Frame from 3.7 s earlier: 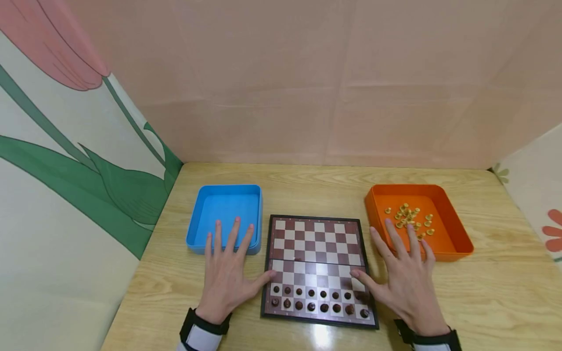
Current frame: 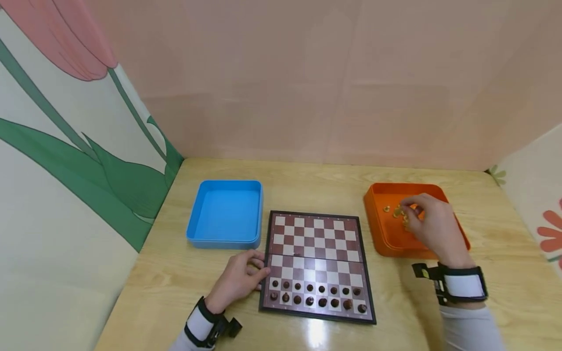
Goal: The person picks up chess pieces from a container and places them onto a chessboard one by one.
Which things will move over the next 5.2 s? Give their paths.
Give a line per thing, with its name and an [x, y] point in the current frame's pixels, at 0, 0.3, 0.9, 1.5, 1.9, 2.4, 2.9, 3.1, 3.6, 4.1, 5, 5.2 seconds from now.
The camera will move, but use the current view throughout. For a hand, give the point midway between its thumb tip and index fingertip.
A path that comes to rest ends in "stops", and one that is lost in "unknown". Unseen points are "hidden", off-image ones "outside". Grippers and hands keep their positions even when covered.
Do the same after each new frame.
gold chess piece: [398, 212] [371, 198] [333, 199] [315, 208] [313, 211] [314, 213] [315, 212] [315, 211] [317, 211] [319, 212] [309, 220] [309, 221]
right hand: [417, 208] [389, 195] [351, 196] [330, 206] [328, 208] [330, 210] [331, 209] [331, 209] [333, 209] [333, 210] [324, 217] [324, 218]

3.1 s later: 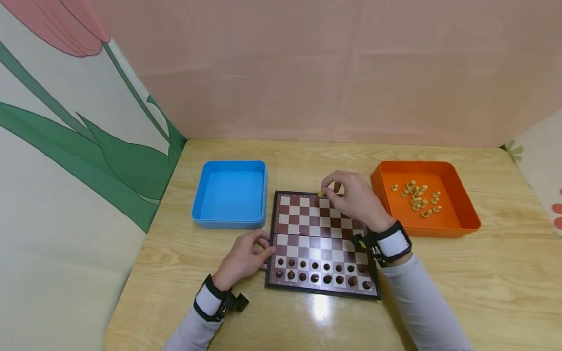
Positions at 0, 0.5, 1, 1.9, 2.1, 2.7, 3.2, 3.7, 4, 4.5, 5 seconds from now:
gold chess piece: [321, 193] [322, 193] [324, 194] [314, 202] stops
right hand: [336, 191] [339, 190] [339, 192] [330, 199] [329, 199] [334, 197] [357, 185] [396, 176] [421, 180] [442, 194] [447, 202]

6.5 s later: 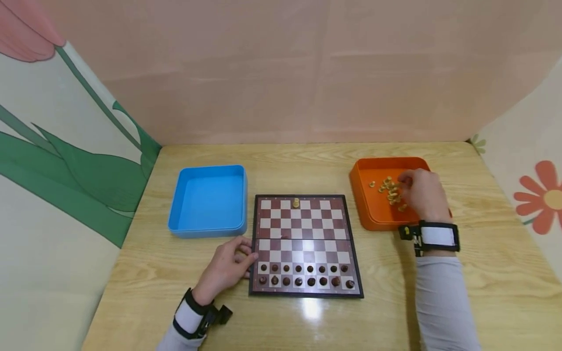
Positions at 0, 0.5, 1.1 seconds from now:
gold chess piece: hidden [396, 179] [353, 181]
right hand: [414, 183] [412, 176] [372, 178]

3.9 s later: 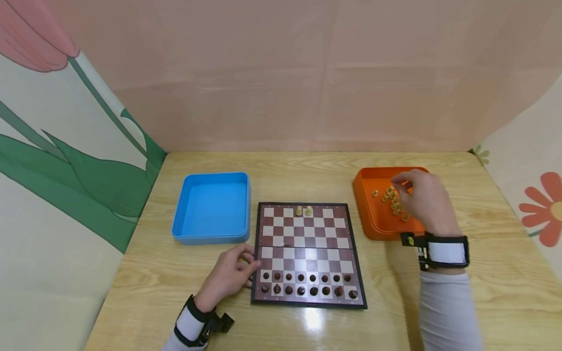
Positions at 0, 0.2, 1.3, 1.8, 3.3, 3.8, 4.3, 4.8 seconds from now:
gold chess piece: hidden hidden [395, 199] [391, 192] [323, 207] [319, 211] stops
right hand: [407, 185] [416, 187] [410, 197] [406, 189] [337, 204] [333, 208] stops

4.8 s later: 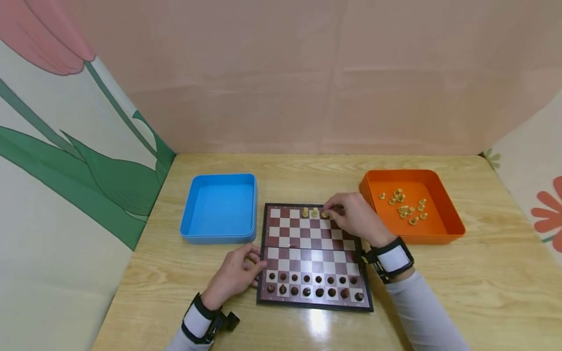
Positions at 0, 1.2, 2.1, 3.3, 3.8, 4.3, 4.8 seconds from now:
gold chess piece: hidden hidden hidden [403, 207] [402, 202] [383, 196] [352, 198]
right hand: [338, 212] [381, 190] [416, 207] [417, 206] [414, 202] [397, 192] [368, 198]

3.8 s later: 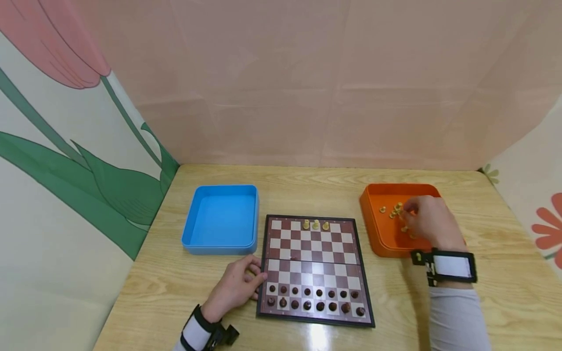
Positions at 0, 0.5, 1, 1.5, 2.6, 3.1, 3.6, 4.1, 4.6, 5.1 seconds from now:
gold chess piece: [402, 214] [383, 208] [353, 209] [343, 216] [335, 226] stops
right hand: [415, 214] [397, 204] [368, 209] [358, 214] [350, 224] [349, 225] [350, 226] [350, 226] [350, 223] [371, 212]

